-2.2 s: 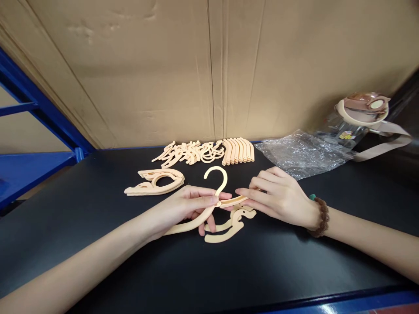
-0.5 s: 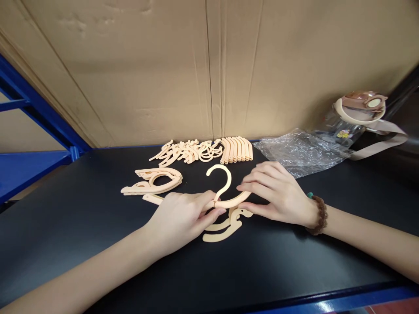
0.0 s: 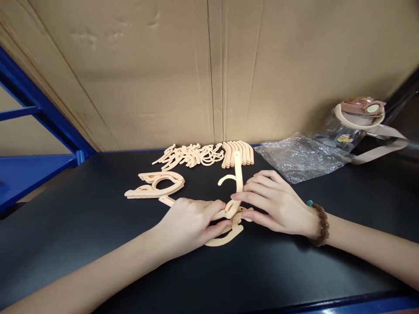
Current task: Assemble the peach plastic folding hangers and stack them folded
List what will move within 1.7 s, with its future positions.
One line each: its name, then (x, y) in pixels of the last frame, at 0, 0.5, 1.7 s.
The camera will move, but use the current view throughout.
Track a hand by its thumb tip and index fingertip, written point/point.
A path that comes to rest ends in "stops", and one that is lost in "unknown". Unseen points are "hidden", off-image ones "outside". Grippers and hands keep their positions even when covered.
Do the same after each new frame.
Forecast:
peach folding hanger body with hook: (228, 208) (247, 189) (247, 190)
left hand: (230, 223)/(219, 219) (216, 201)/(222, 195) (215, 202)/(226, 201)
right hand: (241, 213)/(234, 200) (255, 181)/(251, 182) (252, 181)/(248, 181)

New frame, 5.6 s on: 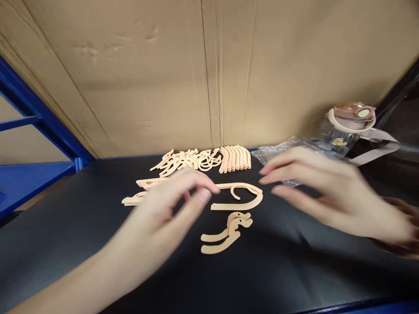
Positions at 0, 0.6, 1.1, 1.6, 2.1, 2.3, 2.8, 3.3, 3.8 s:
peach folding hanger body with hook: (244, 196) (237, 196) (237, 195) (236, 192) (234, 194) (234, 193) (235, 195) stops
peach notched hanger extension piece: (228, 241) (234, 229) (207, 192) (207, 194) (205, 201) (206, 202) (208, 203) (208, 208) (207, 208)
left hand: (199, 217)/(203, 204) (231, 235)/(237, 224) (206, 192)/(210, 193) (207, 198)/(199, 208) (222, 210)/(200, 212) (220, 206)/(200, 213) (217, 207)/(203, 215) (218, 214)/(206, 218) (217, 213)/(205, 218)
right hand: (278, 194)/(265, 187) (247, 211)/(247, 205) (250, 209)/(248, 208) (250, 207)/(249, 207) (249, 207)/(246, 206) (250, 206)/(247, 207) (249, 209)/(245, 206) (250, 211)/(244, 209) (249, 212)/(243, 208)

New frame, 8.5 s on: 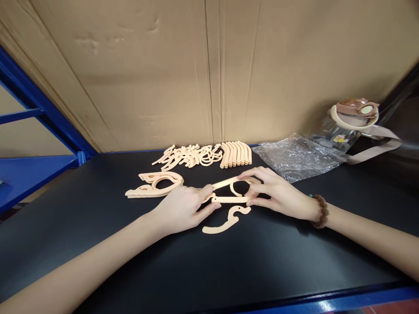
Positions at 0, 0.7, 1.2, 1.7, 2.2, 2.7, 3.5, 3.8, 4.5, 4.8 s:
peach folding hanger body with hook: (236, 188) (235, 190) (234, 190) (234, 191) (233, 191) (233, 188) (239, 192) (241, 189) (248, 181) (249, 181)
peach notched hanger extension piece: (208, 198) (210, 199) hidden hidden hidden (208, 206) (232, 183) (232, 178) (229, 186) (230, 191)
left hand: (217, 203)/(204, 204) (217, 204)/(205, 203) (215, 202)/(202, 203) (215, 203)/(202, 204) (216, 202)/(202, 206) (212, 206)/(207, 209) (208, 197)/(228, 197) (204, 193)/(222, 192) (222, 208)/(216, 203) (217, 202)/(217, 202)
right hand: (248, 202)/(250, 203) (248, 202)/(249, 204) (248, 203)/(249, 205) (247, 203)/(248, 204) (248, 202)/(248, 203) (248, 197)/(247, 196) (246, 203)/(244, 190) (246, 204)/(239, 177) (244, 196)/(248, 169) (243, 194)/(246, 170)

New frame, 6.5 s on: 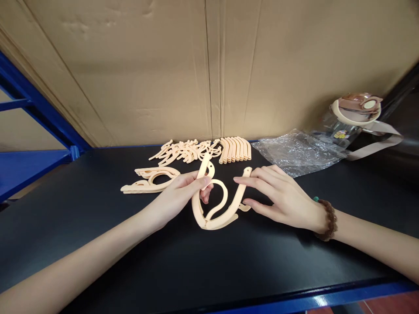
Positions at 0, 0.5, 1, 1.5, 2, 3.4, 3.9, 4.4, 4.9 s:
peach folding hanger body with hook: (216, 205) (211, 204) (201, 211) (199, 214) (215, 238) (198, 196) stops
peach notched hanger extension piece: (209, 172) (205, 170) (212, 179) (209, 183) hidden (206, 185) (207, 184) stops
peach notched hanger extension piece: (233, 217) (233, 217) (233, 207) (254, 198) (244, 188) (248, 200) (248, 205) stops
left hand: (215, 176)/(204, 196) (210, 181)/(206, 176) (205, 186)/(209, 175) (204, 188)/(207, 177) (225, 225)/(231, 201) (227, 213)/(225, 209) (232, 219)/(234, 198) (232, 219)/(233, 203) (231, 219)/(233, 204)
right hand: (246, 203)/(234, 183) (244, 231)/(250, 222) (247, 206)/(230, 202) (255, 192)/(251, 203) (252, 189)/(241, 191) (246, 205)/(252, 205) (242, 208)/(251, 211) stops

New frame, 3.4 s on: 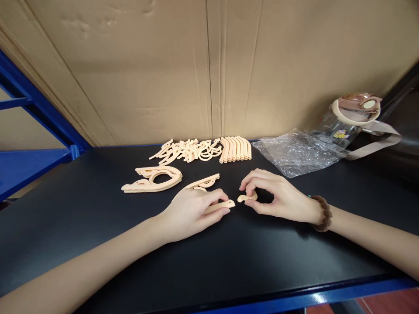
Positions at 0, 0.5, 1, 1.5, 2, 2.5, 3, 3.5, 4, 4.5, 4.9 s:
peach notched hanger extension piece: (249, 198) (249, 203) (249, 201) (248, 202) (249, 204) (247, 202) (245, 205) stops
left hand: (228, 211)/(226, 207) (233, 217)/(236, 196) (233, 216)/(234, 201) (232, 217)/(234, 202) (231, 216)/(234, 206) (229, 212)/(236, 197) (232, 216)/(235, 205) (234, 218)/(237, 207) stops
right hand: (247, 203)/(253, 202) (243, 206)/(252, 209) (245, 205)/(251, 210) (245, 205)/(254, 211) (246, 210)/(255, 213) (245, 205)/(253, 210) (245, 211)/(252, 216) stops

